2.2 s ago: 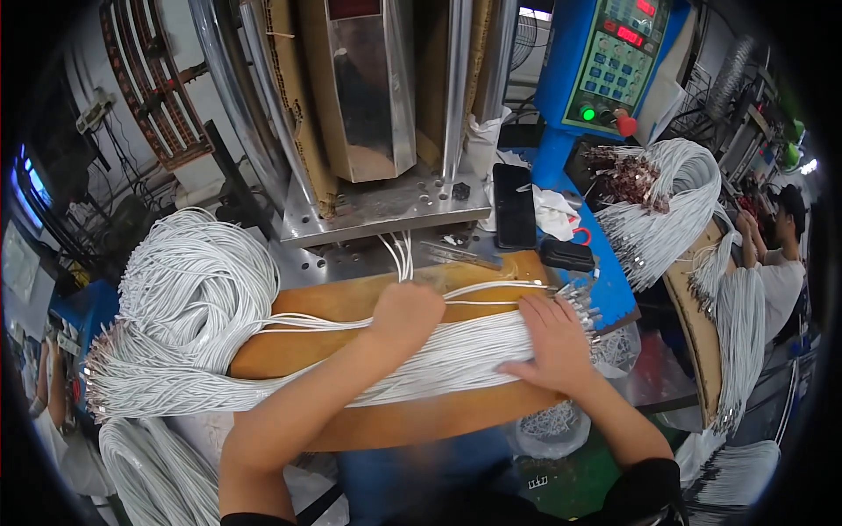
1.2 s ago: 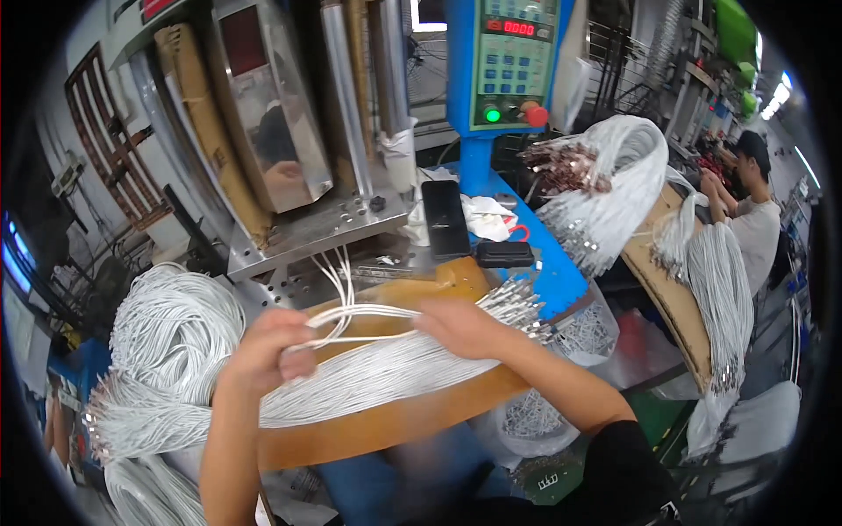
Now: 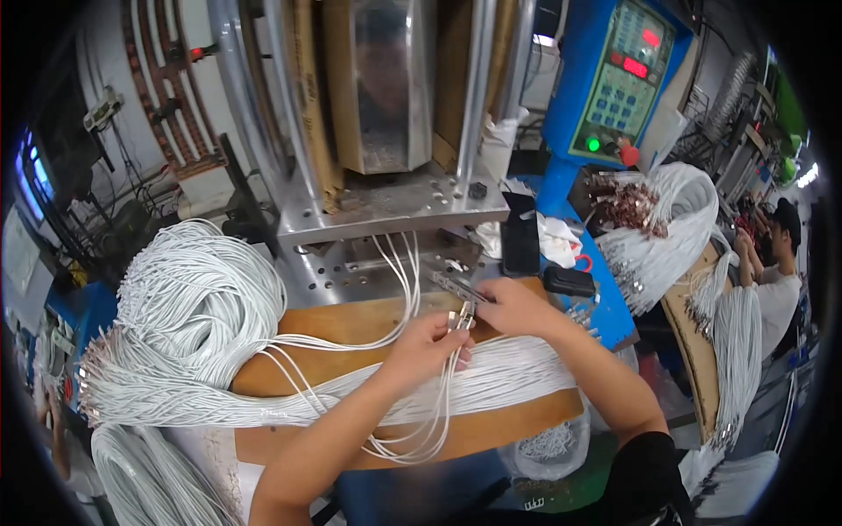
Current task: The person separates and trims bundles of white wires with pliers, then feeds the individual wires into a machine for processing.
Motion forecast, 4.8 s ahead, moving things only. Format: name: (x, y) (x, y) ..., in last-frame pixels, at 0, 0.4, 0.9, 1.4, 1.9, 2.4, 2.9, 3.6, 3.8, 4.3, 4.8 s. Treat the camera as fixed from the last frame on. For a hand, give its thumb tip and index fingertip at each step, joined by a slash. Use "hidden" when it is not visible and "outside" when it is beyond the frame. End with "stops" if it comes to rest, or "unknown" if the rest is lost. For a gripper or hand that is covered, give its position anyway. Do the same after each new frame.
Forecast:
metal fixture bar: (463, 289) (466, 302) (442, 294) (455, 297) (441, 295) (435, 297) (467, 298) (437, 305) (463, 302) (453, 301) (452, 309)
left hand: (464, 328)/(469, 328) (470, 352)/(471, 341) (465, 351)/(467, 346) (470, 339)/(471, 339) (474, 338)/(466, 350) (477, 339)/(469, 348) (465, 333)/(464, 340) (463, 324)/(464, 335) (452, 322)/(452, 340) (452, 329)/(451, 339) (441, 326)/(439, 333)
right hand: (477, 299)/(475, 298) (484, 301)/(470, 306) (480, 311)/(467, 303) (482, 308)/(468, 301) (480, 309)/(465, 304) (478, 314)/(463, 307) (485, 304)/(470, 297) (479, 317)/(465, 313) (485, 317)/(476, 313) (479, 323)/(476, 315) (477, 333)/(473, 320)

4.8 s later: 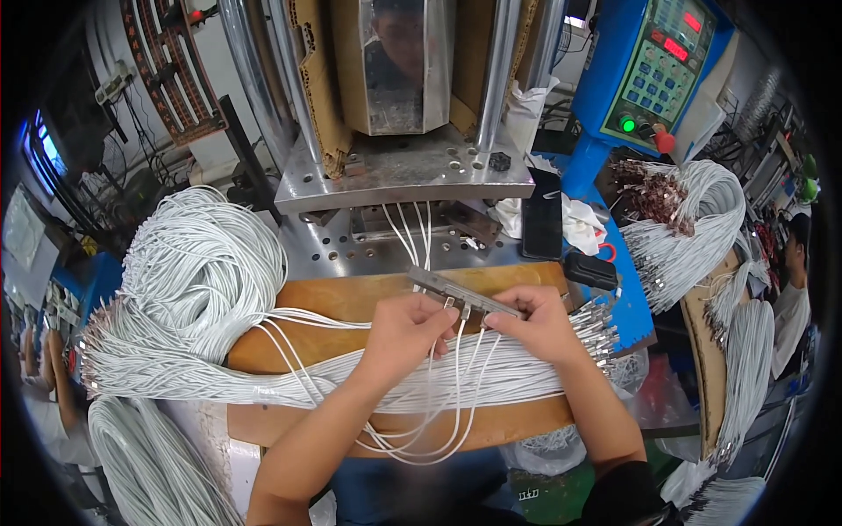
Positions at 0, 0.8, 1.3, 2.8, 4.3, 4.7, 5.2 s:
metal fixture bar: (466, 295) (476, 308) (483, 320) hidden hidden hidden hidden
small bunch of white cables: (418, 263) (418, 263) (405, 292) hidden hidden hidden hidden
small bunch of white cables: (455, 401) (461, 406) (461, 408) (457, 312) (424, 296) (433, 296) (423, 305)
left hand: (452, 313)/(449, 320) (427, 301)/(427, 287) (425, 254)/(432, 260) (482, 330)/(467, 324) (391, 216)/(394, 200) (386, 225)/(386, 206) (348, 400)/(334, 358)
right hand: (490, 322)/(488, 309) (499, 313)/(507, 305) (453, 193)/(457, 176) (485, 207)/(481, 202) (416, 219)/(412, 208) (440, 225)/(436, 210) (502, 398)/(496, 353)

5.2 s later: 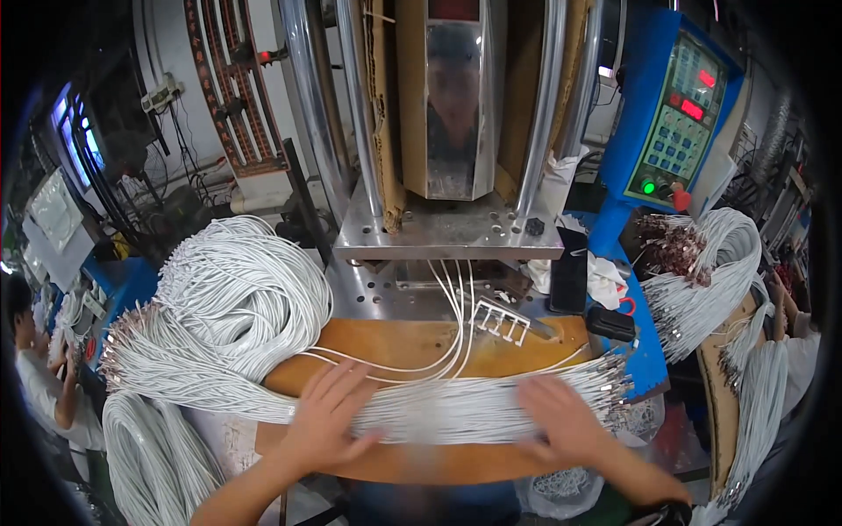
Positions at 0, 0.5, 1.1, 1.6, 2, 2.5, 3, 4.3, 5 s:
metal fixture bar: (518, 317) (518, 317) (518, 317) (518, 317) (518, 317) (518, 317) (518, 317) (522, 317) (493, 336)
small bunch of white cables: hidden hidden hidden hidden hidden hidden (453, 410) (483, 439) (482, 444)
white plastic molding runner: (501, 322) (501, 322) (501, 322) (497, 316) (645, 398) hidden hidden hidden hidden
left hand: (380, 430)/(373, 391) (340, 468)/(334, 433) (335, 437)/(293, 376) (526, 424)/(517, 384) (418, 425)/(402, 397) (356, 407)/(354, 397) (397, 407)/(394, 410) (513, 371)/(514, 374) (512, 368)/(507, 382)
right hand: (524, 439)/(522, 397) (546, 469)/(538, 432) (515, 460)/(519, 407) (511, 326)/(518, 316) (651, 373)/(653, 371) (473, 403)/(467, 390) (533, 403)/(526, 381) (537, 339)/(528, 348) (523, 357)/(515, 348)

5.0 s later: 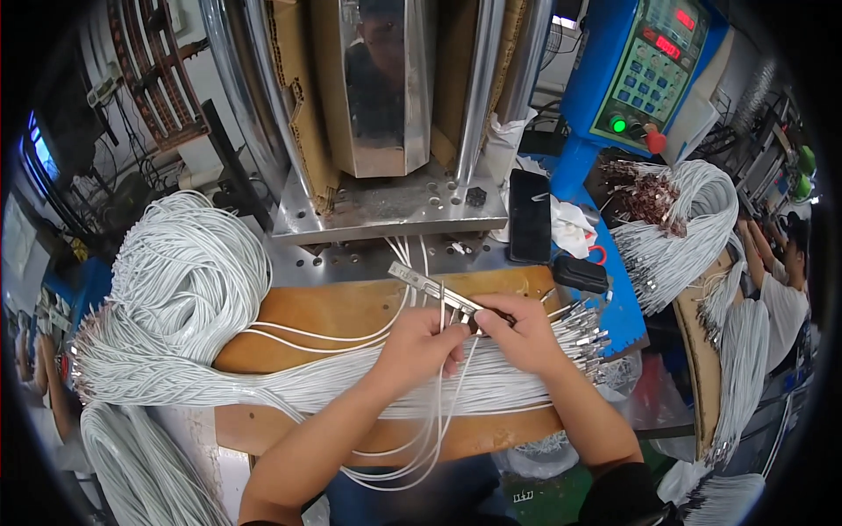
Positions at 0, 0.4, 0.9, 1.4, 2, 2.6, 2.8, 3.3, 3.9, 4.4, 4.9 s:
metal fixture bar: hidden hidden hidden hidden hidden hidden hidden (443, 229) (472, 276) stops
metal fixture bar: (442, 293) (449, 298) (449, 301) (456, 295) (455, 304) (479, 330) (479, 330) (479, 330) (487, 326) (447, 220) hidden
small bunch of white cables: (408, 302) (408, 302) (408, 302) (408, 302) (408, 302) (404, 306) (418, 301) (423, 333) (277, 348) (258, 317) hidden
small bunch of white cables: (437, 421) (436, 416) (434, 421) (437, 415) (442, 418) (438, 428) (438, 428) (438, 428) (455, 429) (440, 345) (399, 307)
white plastic molding runner: hidden hidden hidden hidden hidden hidden hidden (419, 238) (455, 280) stops
left hand: (468, 328)/(464, 343) (465, 323)/(455, 346) (464, 324)/(456, 354) (453, 310)/(456, 334) (438, 316)/(447, 326) (412, 258)/(421, 250) (431, 251)/(442, 254) (440, 325)/(446, 343) (311, 307)/(306, 309) (481, 358)/(470, 343) (413, 255)/(411, 245)
right hand: (480, 314)/(470, 305) (480, 325)/(475, 311) (478, 331)/(479, 316) (485, 321)/(484, 312) (484, 326)/(488, 314) (438, 199)/(441, 186) (451, 184)/(446, 175) (445, 239)/(457, 234) (529, 335)/(547, 328) (486, 224)/(483, 215) (459, 198)/(460, 187)

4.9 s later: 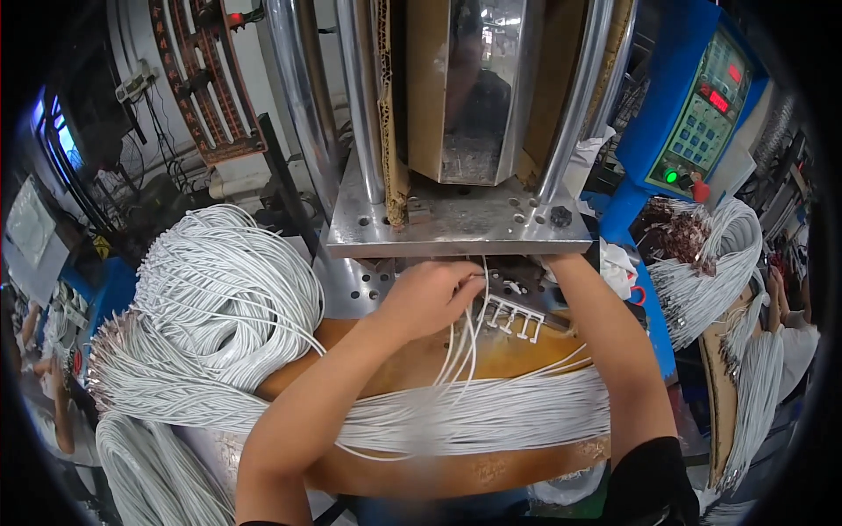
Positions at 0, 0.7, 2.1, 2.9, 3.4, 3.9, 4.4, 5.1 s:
small bunch of white cables: (463, 348) (467, 347) (464, 366) stops
small bunch of white cables: hidden hidden hidden hidden (518, 376) (534, 429) (519, 470) (489, 448)
left hand: (475, 295)/(471, 283) (455, 282)/(446, 266) (518, 462)/(518, 413) (442, 394)/(431, 389) (474, 394)/(464, 394) (525, 465)/(512, 433) (498, 500)/(490, 502) (528, 359)/(535, 365)
right hand: (511, 233)/(511, 222) (482, 260)/(475, 236) (508, 348)/(519, 308) (547, 376)/(545, 356) (588, 363)/(585, 348) (584, 380)/(573, 370) (577, 400)/(569, 387) (545, 325)/(536, 312)

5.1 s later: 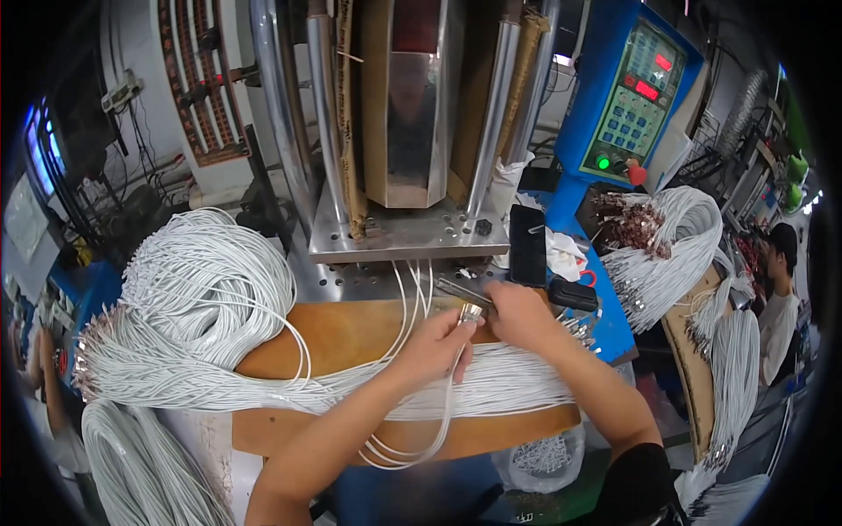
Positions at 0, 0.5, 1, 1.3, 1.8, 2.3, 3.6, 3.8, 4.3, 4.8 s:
metal fixture bar: (471, 296) (458, 306) (457, 307) (456, 307) (464, 317) (469, 310) (493, 334) (493, 334) (493, 334) (474, 303)
small bunch of white cables: (410, 322) (410, 322) (410, 322) (410, 322) (410, 322) (410, 322) (411, 313) (405, 306) (204, 303) (271, 306)
small bunch of white cables: (445, 408) (454, 410) (460, 411) (460, 412) (467, 417) (463, 411) (464, 414) (464, 414) (464, 414) (475, 390)
left hand: (478, 330)/(486, 337) (479, 347)/(480, 353) (477, 335)/(478, 350) (475, 330)/(478, 348) (464, 342)/(464, 349) (456, 332)/(456, 344) (423, 284)/(436, 284) (416, 266)/(433, 274) (189, 260)/(207, 293) (493, 356)/(482, 336)
right hand: (498, 307)/(490, 296) (489, 318)/(477, 321) (492, 323)/(479, 317) (485, 327)/(473, 318) (487, 337)/(485, 330) (491, 332)/(489, 323) (455, 229)/(457, 214) (462, 231)/(460, 212) (478, 289)/(493, 289) (513, 304)/(515, 297)

